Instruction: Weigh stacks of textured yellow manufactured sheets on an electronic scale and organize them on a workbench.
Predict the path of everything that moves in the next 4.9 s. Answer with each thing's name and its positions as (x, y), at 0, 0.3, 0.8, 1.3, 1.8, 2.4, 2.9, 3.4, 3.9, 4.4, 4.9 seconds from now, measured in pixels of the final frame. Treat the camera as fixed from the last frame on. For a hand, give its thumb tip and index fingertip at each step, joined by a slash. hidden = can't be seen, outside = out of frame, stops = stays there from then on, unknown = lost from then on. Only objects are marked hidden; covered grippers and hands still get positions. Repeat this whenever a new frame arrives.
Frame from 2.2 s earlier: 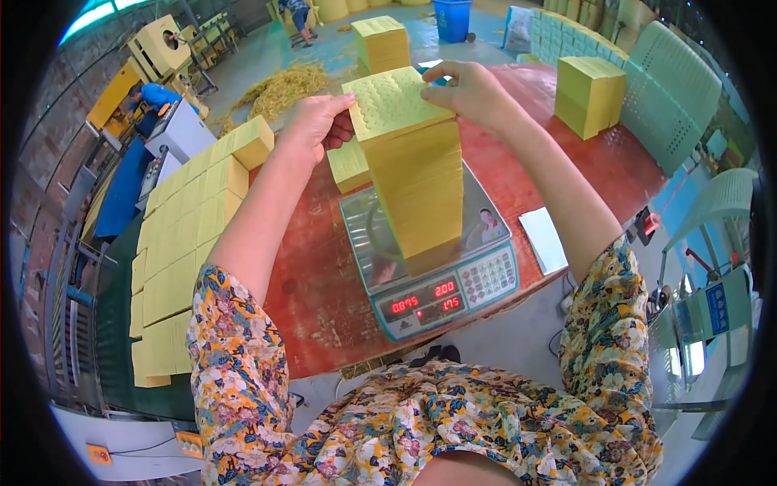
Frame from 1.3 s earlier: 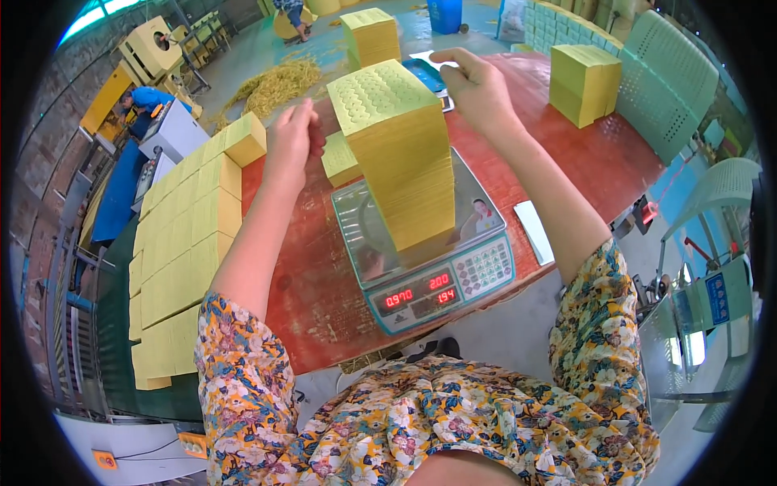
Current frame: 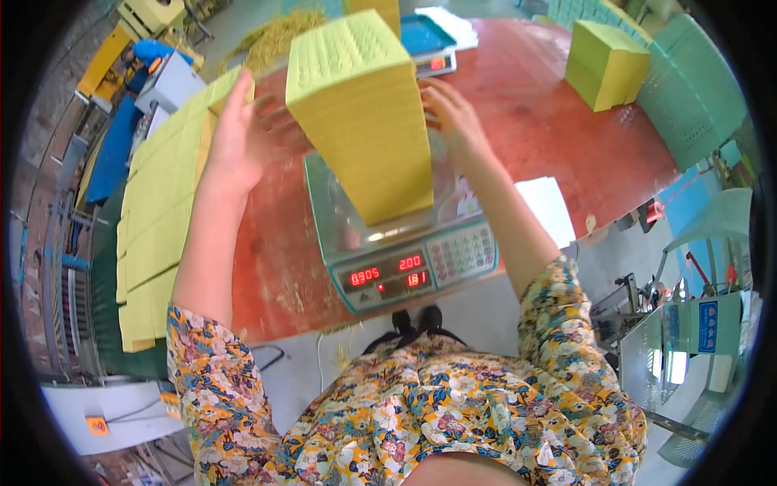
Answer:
tall stack of yellow sheets: (367, 122) (365, 127) (351, 160) (501, 109) (557, 82) (563, 61) (573, 67) stops
thin sheaf of yellow sheets: (345, 51) (353, 66) (320, 113) (496, 66) (565, 48) (573, 29) (575, 24) hidden hidden hidden hidden
block of yellow sheets: (226, 90) (226, 90) (226, 90) (226, 90) (226, 90) (226, 90) (226, 90) (226, 90) (226, 90) (242, 88) (261, 133)
left hand: (239, 77)/(282, 91) (324, 52)/(352, 67) (297, 100)/(331, 114) (466, 54)/(478, 69) (565, 44)/(559, 60) (558, 27)/(554, 46) (579, 31)/(557, 43) (419, 83)/(412, 87) (239, 130)/(244, 136) (243, 66)/(235, 61) (274, 116)/(264, 101)
right hand: (430, 93)/(421, 83) (424, 103)/(408, 93) (440, 252)/(423, 251) (559, 159)/(540, 163) (582, 113)/(573, 114) (565, 109)/(570, 114) (571, 117)/(571, 117) (493, 166)/(488, 168) (278, 277)/(276, 272) (281, 286)/(284, 274) (287, 270)/(282, 264)

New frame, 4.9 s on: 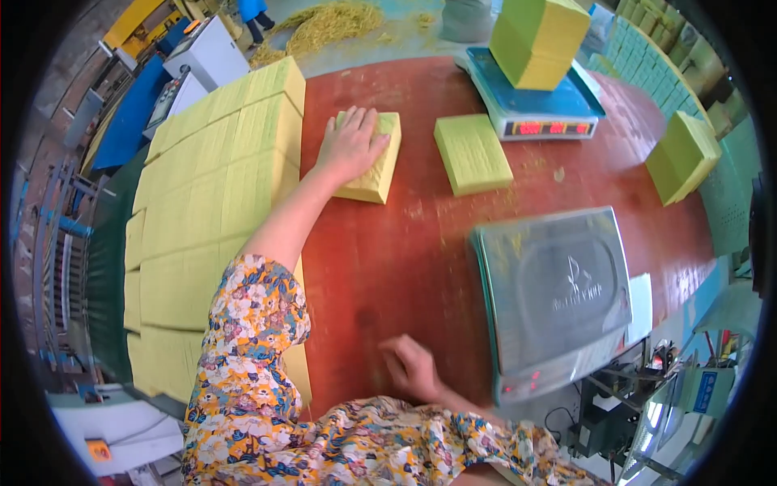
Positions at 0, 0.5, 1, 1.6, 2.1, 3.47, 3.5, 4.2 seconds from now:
block of yellow sheets: (367, 158) (412, 445) (397, 417) (414, 438) (420, 411) (601, 306) (596, 309) (588, 345)
block of yellow sheets: (294, 368) (294, 368) (294, 368) (294, 368) (294, 368) (294, 368) (294, 368) (339, 401)
left hand: (383, 136)/(367, 110) (422, 449)/(434, 410) (387, 457)/(389, 436) (366, 481)/(326, 470) (409, 451)/(396, 417) (537, 379)/(519, 361) (533, 387)/(518, 368) (348, 420)/(321, 380)
right hand: (389, 354)/(385, 347) (402, 384)/(395, 357) (395, 372)/(391, 357) (452, 381)/(445, 370) (425, 430)/(408, 412) (619, 311)/(618, 291) (620, 313)/(620, 292) (369, 431)/(348, 417)

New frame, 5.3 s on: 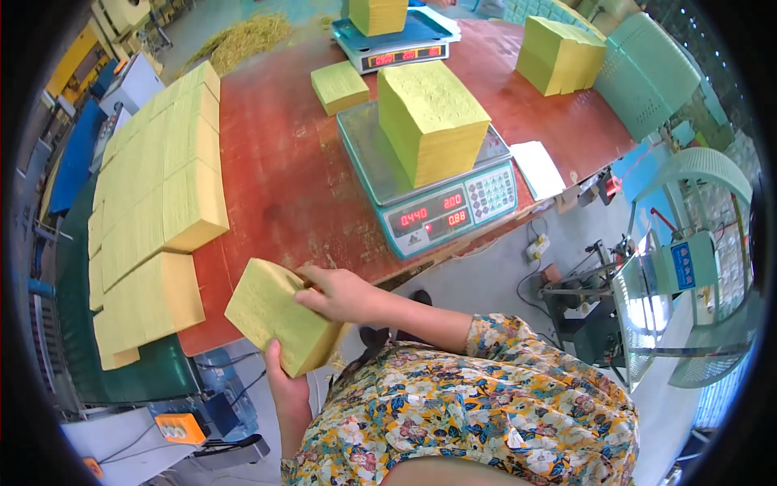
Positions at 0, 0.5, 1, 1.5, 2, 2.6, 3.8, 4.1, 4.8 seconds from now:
block of yellow sheets: (431, 124) (431, 124) (431, 124) (431, 124) (431, 124) (430, 160) (433, 145) stops
block of yellow sheets: (285, 316) (394, 82) (440, 60) (433, 64) (430, 67) (414, 72) (432, 56) stops
left hand: (267, 344)/(277, 325) (309, 81)/(321, 79) (413, 24)/(403, 51) (403, 32)/(390, 58) (357, 68)/(363, 70) (379, 86)/(393, 90) (370, 253)/(380, 244) (384, 245)/(394, 238) (382, 204)/(392, 202)
right hand: (301, 301)/(304, 268) (456, 74)/(430, 82) (459, 66)/(446, 81) (454, 70)/(440, 83) (470, 72)/(445, 76) (450, 63)/(418, 72) (509, 248)/(495, 247) (510, 234)/(498, 235) (478, 252)/(465, 260)

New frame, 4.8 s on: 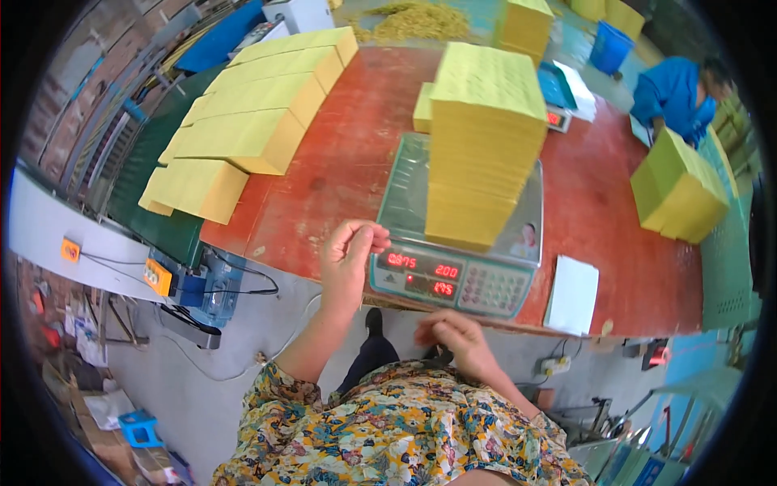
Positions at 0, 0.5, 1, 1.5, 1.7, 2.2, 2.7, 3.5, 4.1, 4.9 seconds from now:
thin sheaf of yellow sheets: hidden (431, 92) (445, 101) (433, 87) (378, 134) (332, 267) (394, 81) (497, 74) (502, 73) hidden
left hand: (368, 229)/(381, 232) (396, 122)/(397, 118) (439, 128)/(440, 118) (421, 98)/(420, 96) (356, 140)/(361, 135) (298, 286)/(297, 272) (335, 83)/(348, 73) (454, 55)/(444, 71) (461, 49)/(449, 71) (309, 182)/(322, 207)
right hand: (437, 327)/(422, 324) (307, 294)/(304, 281) (308, 266)/(309, 254) (311, 262)/(312, 252) (330, 250)/(322, 244) (346, 296)/(344, 283) (454, 144)/(459, 122) (544, 100)/(544, 87) (549, 105)/(549, 92) (535, 253)/(530, 238)

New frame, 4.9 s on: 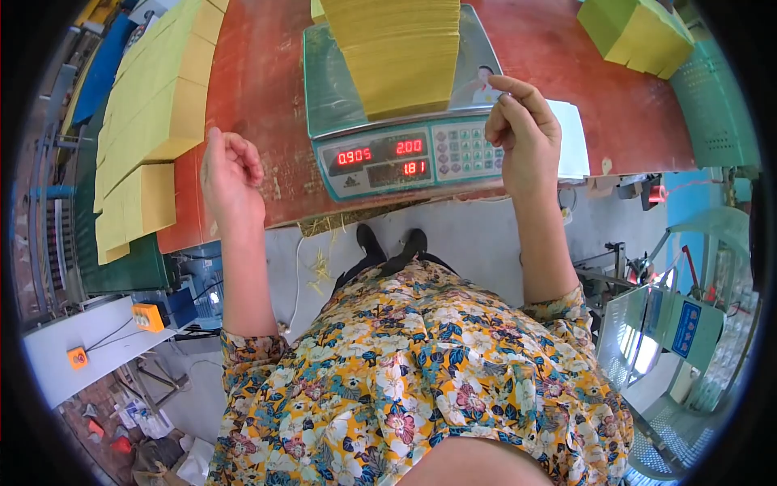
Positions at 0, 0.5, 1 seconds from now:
block of yellow sheets: (404, 79) (404, 79) (384, 80)
block of yellow sheets: (392, 19) (392, 19) outside
left hand: (212, 131)/(238, 149) (212, 99)/(245, 109) outside
right hand: (505, 98)/(493, 83) (511, 97)/(496, 81) (439, 2)/outside

